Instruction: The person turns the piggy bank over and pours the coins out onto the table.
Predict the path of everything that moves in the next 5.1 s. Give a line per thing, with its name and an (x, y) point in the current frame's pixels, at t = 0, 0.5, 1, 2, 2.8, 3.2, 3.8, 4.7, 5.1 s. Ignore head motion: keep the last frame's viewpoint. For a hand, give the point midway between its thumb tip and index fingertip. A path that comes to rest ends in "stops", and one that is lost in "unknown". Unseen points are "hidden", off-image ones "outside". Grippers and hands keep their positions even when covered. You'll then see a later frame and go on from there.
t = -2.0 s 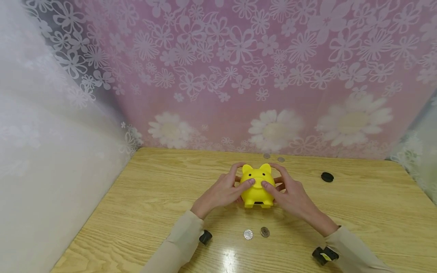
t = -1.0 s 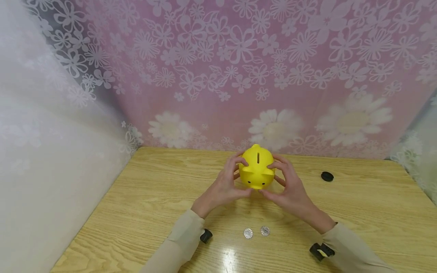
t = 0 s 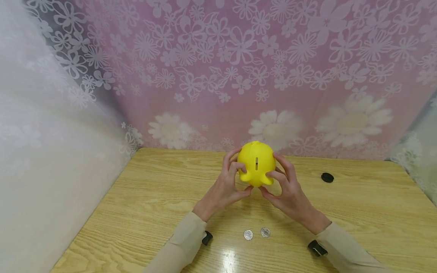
yellow piggy bank: (257, 163) (257, 170) (256, 184) (255, 182) (255, 164) (255, 164) (258, 164) (259, 180) (258, 186)
left hand: (251, 180) (254, 172) (253, 166) (253, 168) (250, 179) (251, 180) (253, 179) (257, 172) (256, 171)
right hand: (269, 180) (269, 173) (267, 168) (267, 170) (265, 178) (267, 178) (269, 178) (269, 174) (269, 173)

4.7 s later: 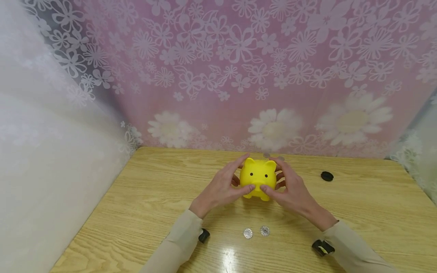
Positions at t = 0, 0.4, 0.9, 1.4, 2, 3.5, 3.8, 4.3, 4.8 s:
yellow piggy bank: (258, 179) (257, 184) (257, 192) (257, 192) (256, 183) (256, 165) (257, 164) (259, 176) (258, 180)
left hand: (256, 171) (256, 170) (255, 173) (255, 173) (254, 168) (250, 180) (250, 179) (255, 167) (254, 167)

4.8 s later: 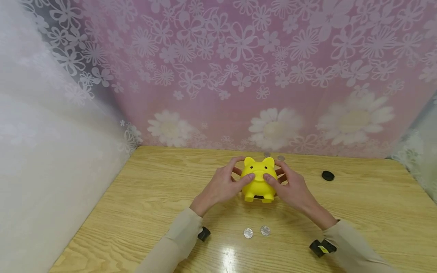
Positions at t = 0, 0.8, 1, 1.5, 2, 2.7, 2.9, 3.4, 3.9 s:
yellow piggy bank: (259, 180) (258, 165) (259, 161) (258, 163) (263, 180) (295, 184) (312, 186) (335, 189) (347, 184)
left hand: (254, 167) (255, 172) (252, 176) (252, 176) (258, 187) (239, 183) (229, 187) (221, 192) (219, 192)
right hand: (271, 168) (268, 171) (272, 177) (270, 176) (269, 186) (301, 189) (317, 188) (341, 193) (357, 187)

